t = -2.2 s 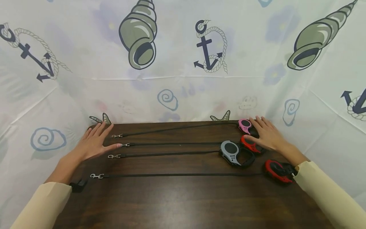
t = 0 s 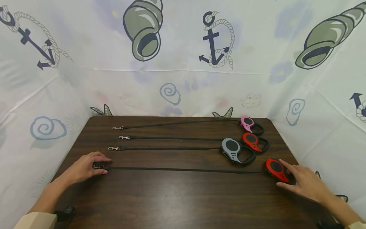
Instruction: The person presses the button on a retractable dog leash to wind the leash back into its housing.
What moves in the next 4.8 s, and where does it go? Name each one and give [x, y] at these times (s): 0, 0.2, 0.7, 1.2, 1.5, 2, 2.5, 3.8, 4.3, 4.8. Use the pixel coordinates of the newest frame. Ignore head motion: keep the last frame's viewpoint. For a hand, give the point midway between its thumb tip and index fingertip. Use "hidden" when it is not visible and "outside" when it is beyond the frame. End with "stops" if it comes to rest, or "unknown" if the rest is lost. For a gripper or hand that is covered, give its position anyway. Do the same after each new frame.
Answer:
red retractable dog leash: [276, 169] [276, 169] [276, 169] [276, 169] [276, 168] [276, 165] [276, 159] [274, 147] stops
left hand: [105, 167] [105, 167] [104, 167] [103, 168] [102, 167] [101, 163] [99, 155] [93, 142] stops
right hand: [273, 173] [271, 174] [271, 173] [272, 173] [272, 172] [274, 167] [274, 158] unknown

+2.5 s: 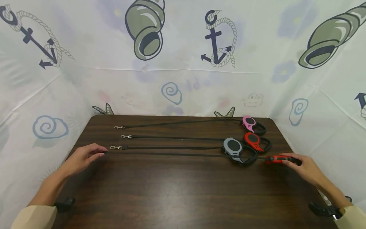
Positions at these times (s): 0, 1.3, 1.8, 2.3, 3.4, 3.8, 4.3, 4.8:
red retractable dog leash: [278, 159] [277, 147] [276, 146] [274, 146] [261, 141] [257, 140] [251, 141] [241, 139]
left hand: [101, 154] [95, 141] [93, 139] [93, 139] [105, 135] [108, 135] [113, 136] [118, 136]

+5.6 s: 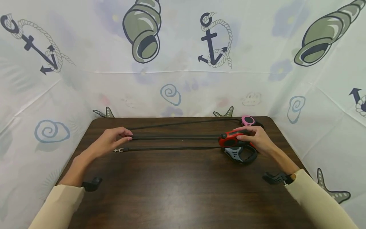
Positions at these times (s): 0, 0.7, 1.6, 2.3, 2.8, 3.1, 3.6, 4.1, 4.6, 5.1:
red retractable dog leash: [230, 139] [222, 141] [213, 143] [205, 143] [199, 144] [197, 145] [193, 146] [191, 147] [191, 148] [191, 151]
left hand: [127, 138] [135, 140] [147, 142] [154, 143] [160, 144] [162, 144] [167, 145] [171, 146] [174, 147] [178, 151]
right hand: [231, 135] [222, 136] [213, 137] [206, 137] [200, 138] [197, 139] [192, 139] [190, 140] [191, 141] [190, 144]

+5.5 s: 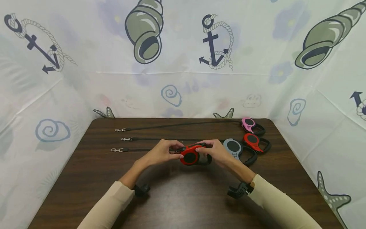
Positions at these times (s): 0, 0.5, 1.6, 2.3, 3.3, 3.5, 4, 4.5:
red retractable dog leash: [191, 156] [191, 160] [191, 163] [191, 165] stops
left hand: [179, 154] [179, 157] [178, 161] [178, 163] [164, 155] [160, 154] [149, 151] [137, 149]
right hand: [191, 147] [192, 152] [193, 155] [192, 158] [206, 154] [211, 152] [224, 152] [233, 154]

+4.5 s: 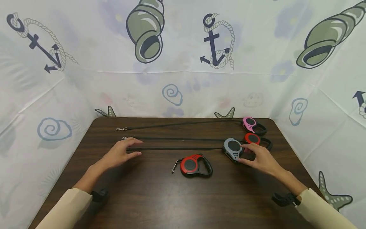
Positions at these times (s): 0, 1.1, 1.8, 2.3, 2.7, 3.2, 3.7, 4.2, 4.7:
left hand: [138, 148] [124, 149] [123, 150] [123, 151] [123, 152] [121, 150] [119, 149] [118, 147] [116, 145]
right hand: [234, 153] [232, 156] [231, 155] [231, 155] [232, 155] [234, 153] [235, 147] [237, 142] [242, 139]

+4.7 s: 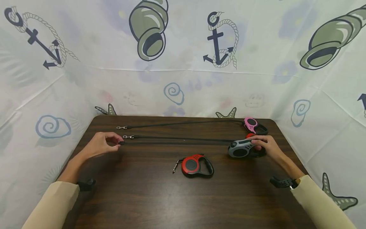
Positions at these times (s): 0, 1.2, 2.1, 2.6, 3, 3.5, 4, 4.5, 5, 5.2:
gray retractable dog leash: [241, 149] [245, 146] [242, 144] [239, 145] [237, 144] [232, 144] [228, 144] [224, 143] [220, 143] [218, 142]
left hand: [117, 144] [118, 142] [121, 140] [126, 139] [128, 139] [132, 139] [136, 139] [141, 139] [145, 139] [147, 139]
right hand: [244, 139] [249, 136] [244, 139] [241, 139] [239, 138] [235, 138] [231, 138] [226, 138] [222, 137] [221, 137]

